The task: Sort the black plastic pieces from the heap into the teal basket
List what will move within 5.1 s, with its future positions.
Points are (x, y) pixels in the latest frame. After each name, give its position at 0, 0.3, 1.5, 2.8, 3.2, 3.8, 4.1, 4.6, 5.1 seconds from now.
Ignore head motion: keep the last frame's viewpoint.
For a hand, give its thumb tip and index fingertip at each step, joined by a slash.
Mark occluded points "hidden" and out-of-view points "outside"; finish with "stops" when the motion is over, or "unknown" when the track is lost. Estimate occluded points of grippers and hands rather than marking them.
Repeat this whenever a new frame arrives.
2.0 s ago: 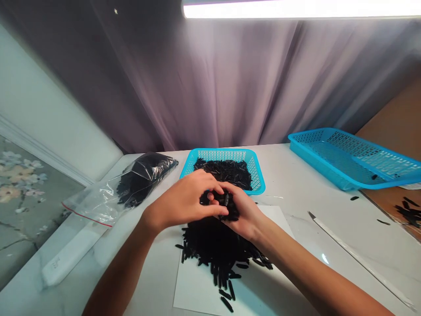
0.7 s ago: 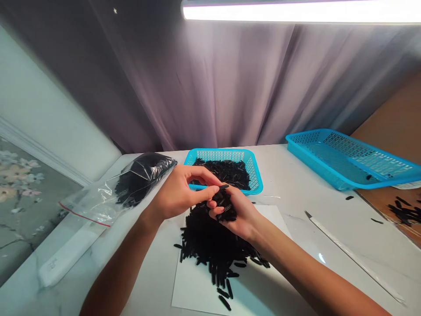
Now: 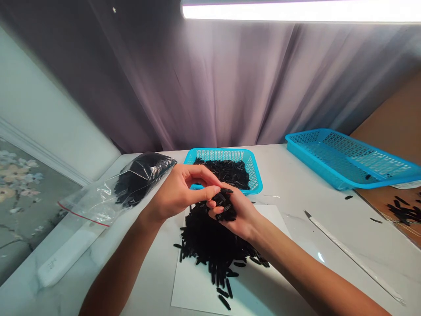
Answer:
handful of black plastic pieces: (224, 206) (224, 207) (222, 198) (220, 196) (220, 197) (224, 203) stops
black plastic piece: (226, 190) (227, 191) (250, 208) (251, 214) (264, 231) (277, 248) hidden hidden hidden
black plastic piece: hidden hidden (236, 201) (237, 204) (249, 221) (262, 239) (273, 259) (289, 279) (299, 292)
left hand: (220, 189)/(220, 187) (221, 189)/(220, 187) (227, 257)/(260, 277) (225, 236)/(222, 251) unknown

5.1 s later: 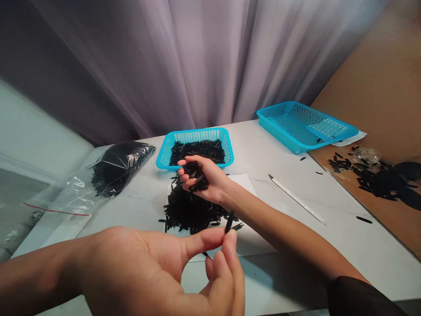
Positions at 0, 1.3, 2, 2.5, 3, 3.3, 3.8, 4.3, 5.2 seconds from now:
handful of black plastic pieces: (195, 175) hidden (195, 183) (198, 183) (197, 180) stops
left hand: (237, 260)/(241, 249) (194, 193)/(197, 179) (188, 170)/(193, 163) (193, 178)/(200, 171) (189, 168)/(193, 155) (186, 162)/(183, 146) (188, 164)/(183, 149) (188, 163)/(182, 151) (183, 149)/(177, 146)

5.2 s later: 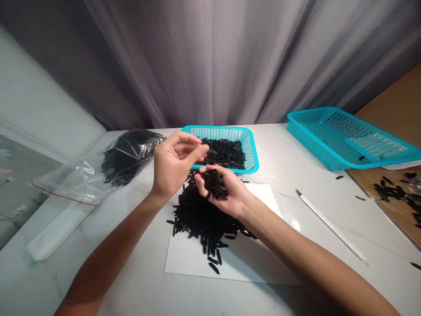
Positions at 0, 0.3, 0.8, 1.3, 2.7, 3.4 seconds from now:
handful of black plastic pieces: (214, 183) (223, 178) (226, 173) (225, 174) stops
left hand: (209, 149)/(201, 144) (222, 189)/(214, 176) (216, 178)/(220, 183) (211, 191)/(216, 194) (210, 183)/(214, 191) (216, 185)/(214, 184)
right hand: (206, 169)/(206, 168) (212, 162)/(212, 160) (217, 157)/(217, 156) (215, 158)/(216, 156) stops

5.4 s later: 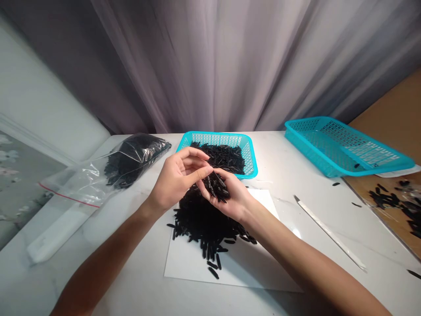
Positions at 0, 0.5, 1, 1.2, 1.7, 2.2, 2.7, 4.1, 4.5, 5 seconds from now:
heap of black plastic pieces: (208, 225) (208, 225) (208, 225) (208, 225) (208, 225) (208, 225) (208, 225) (193, 224) (204, 227) (213, 229)
left hand: (214, 169)/(207, 160) (212, 166)/(200, 149) (209, 166)/(196, 146) (212, 170)/(198, 149) (214, 173)/(201, 150) (213, 171)/(203, 153) (212, 172)/(203, 154) (197, 231)/(190, 187) (201, 247)/(197, 189) (208, 267)/(208, 193)

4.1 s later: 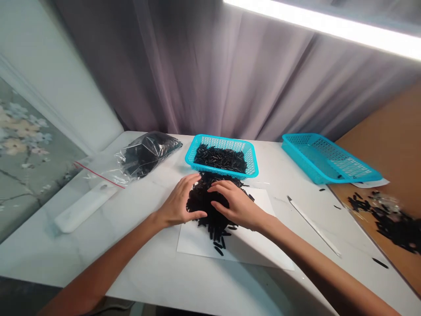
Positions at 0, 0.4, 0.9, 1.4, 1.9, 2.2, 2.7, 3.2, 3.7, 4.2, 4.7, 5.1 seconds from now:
heap of black plastic pieces: (209, 205) (214, 211) (221, 214) (220, 209) (220, 208) (220, 209) (210, 206) (220, 204) (218, 209) (221, 203) stops
handful of black plastic pieces: hidden hidden hidden hidden hidden hidden hidden hidden (215, 200) (225, 185) (228, 188) (228, 188)
left hand: (208, 215)/(203, 178) (208, 231)/(206, 183) (214, 248)/(216, 186) (219, 227)/(219, 192) (219, 228)/(217, 186) (217, 216)/(215, 185) (192, 184)/(195, 173) (205, 195)/(207, 184) (199, 188)/(201, 180) (213, 195)/(213, 176) (218, 183)/(221, 183) (217, 182)/(217, 177)
right hand: (213, 204)/(207, 194) (229, 223)/(224, 198) (221, 247)/(228, 191) (218, 226)/(221, 185) (228, 207)/(223, 193) (224, 201)/(219, 192) (201, 231)/(196, 202) (211, 186)/(209, 189) (207, 203)/(207, 196) (217, 178)/(218, 180) (219, 170)/(216, 180) (218, 175)/(217, 180)

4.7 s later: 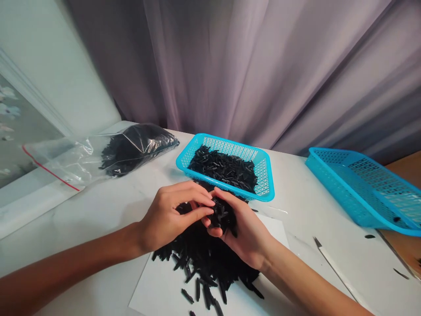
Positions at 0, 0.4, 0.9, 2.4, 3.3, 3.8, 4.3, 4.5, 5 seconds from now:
left hand: (210, 206)/(214, 207) (208, 203)/(210, 197) (207, 201)/(206, 194) (200, 219)/(208, 222) (215, 197)/(212, 196) (212, 195)/(212, 194) (212, 195)/(211, 193) (211, 196)/(211, 194) (218, 167)/(219, 149)
right hand: (214, 186)/(208, 200) (213, 192)/(208, 200) (212, 195)/(209, 206) (213, 196)/(213, 202) (217, 195)/(217, 203) (220, 193)/(217, 200) (221, 193)/(218, 200) (221, 193)/(217, 200) (223, 190)/(217, 195)

